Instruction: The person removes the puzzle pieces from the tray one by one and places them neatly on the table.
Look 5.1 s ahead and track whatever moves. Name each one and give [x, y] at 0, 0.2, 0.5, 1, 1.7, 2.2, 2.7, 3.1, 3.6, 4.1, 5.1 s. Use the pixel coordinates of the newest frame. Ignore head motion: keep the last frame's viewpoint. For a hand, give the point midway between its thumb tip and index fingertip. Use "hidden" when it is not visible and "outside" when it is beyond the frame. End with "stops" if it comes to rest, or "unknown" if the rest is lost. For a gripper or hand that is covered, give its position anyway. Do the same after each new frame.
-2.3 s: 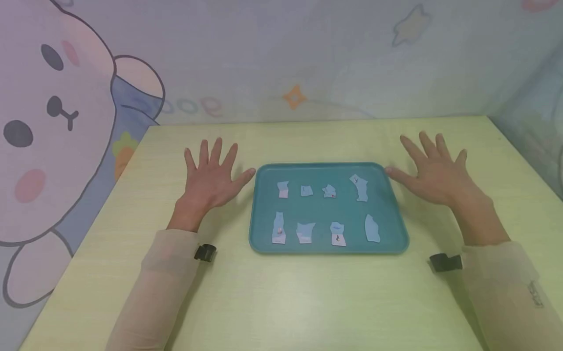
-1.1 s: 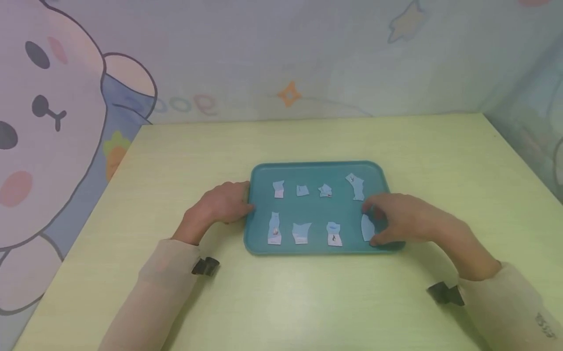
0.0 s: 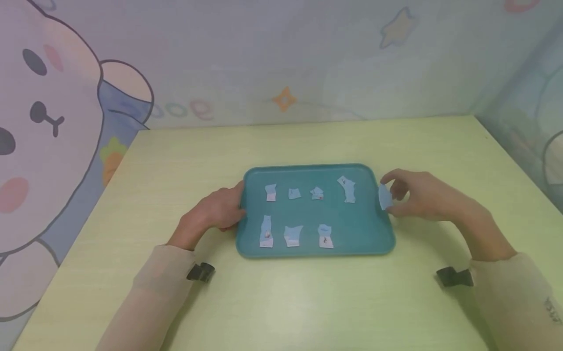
pointed plain light-blue puzzle piece: hidden [388, 194] [391, 189] [390, 181] [386, 175] [383, 172] stops
blue and white puzzle piece with red mark: [325, 236] [325, 236] [325, 236] [325, 236] [325, 236] [325, 236] [325, 236] [325, 236] [325, 236] [323, 233] [330, 216]

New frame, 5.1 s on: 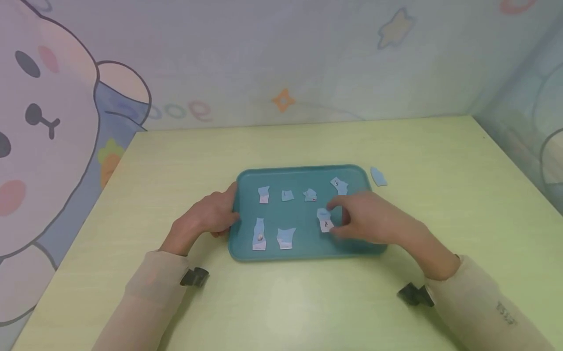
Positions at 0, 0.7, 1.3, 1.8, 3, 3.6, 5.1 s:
blue and white puzzle piece with red mark: [325, 220] [352, 193] [360, 188] [368, 184] [390, 174] [395, 175] [395, 176]
right hand: [326, 220] [350, 194] [358, 190] [364, 185] [385, 175] [391, 176] [380, 166]

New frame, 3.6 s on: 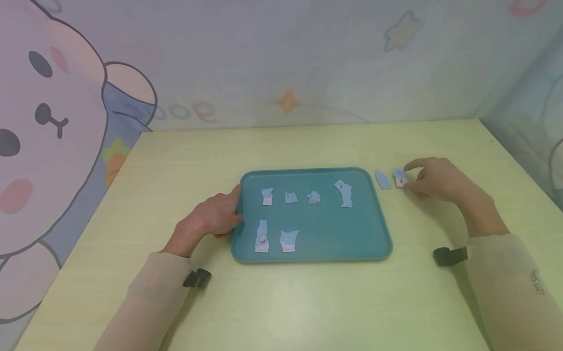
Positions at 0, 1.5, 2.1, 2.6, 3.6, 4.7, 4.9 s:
wide blue and white puzzle piece: [289, 241] [289, 241] [289, 241] [289, 241] [289, 240] [298, 225] [306, 215]
right hand: [395, 179] [385, 169] [339, 188] [309, 219] [291, 238] [301, 221] [309, 211]

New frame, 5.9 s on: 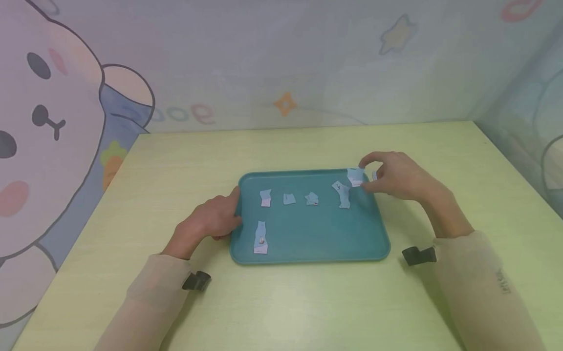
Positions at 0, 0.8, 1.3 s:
wide blue and white puzzle piece: [355, 177] [390, 170] [410, 171]
right hand: [354, 178] [385, 172] [402, 173]

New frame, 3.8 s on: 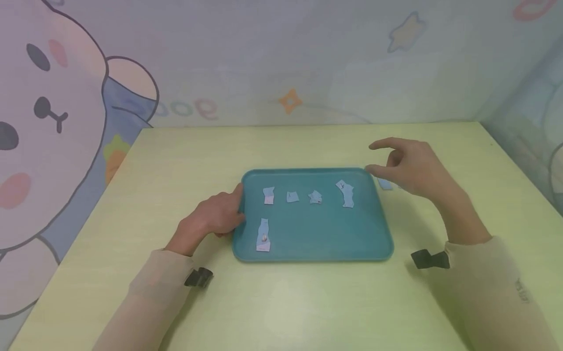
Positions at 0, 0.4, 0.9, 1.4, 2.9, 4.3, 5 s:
tall bottle-shaped puzzle piece: [263, 236] [263, 236] [263, 236] [263, 236] [296, 209] [396, 175] [422, 175]
right hand: [361, 160] [305, 184] [268, 221] [266, 233] [298, 207] [389, 174] [412, 174]

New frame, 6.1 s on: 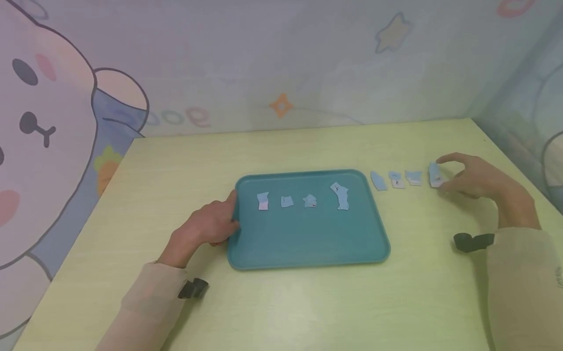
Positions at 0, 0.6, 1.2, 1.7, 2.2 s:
right hand: [425, 176] [426, 175] [425, 176] [427, 173] [415, 164]

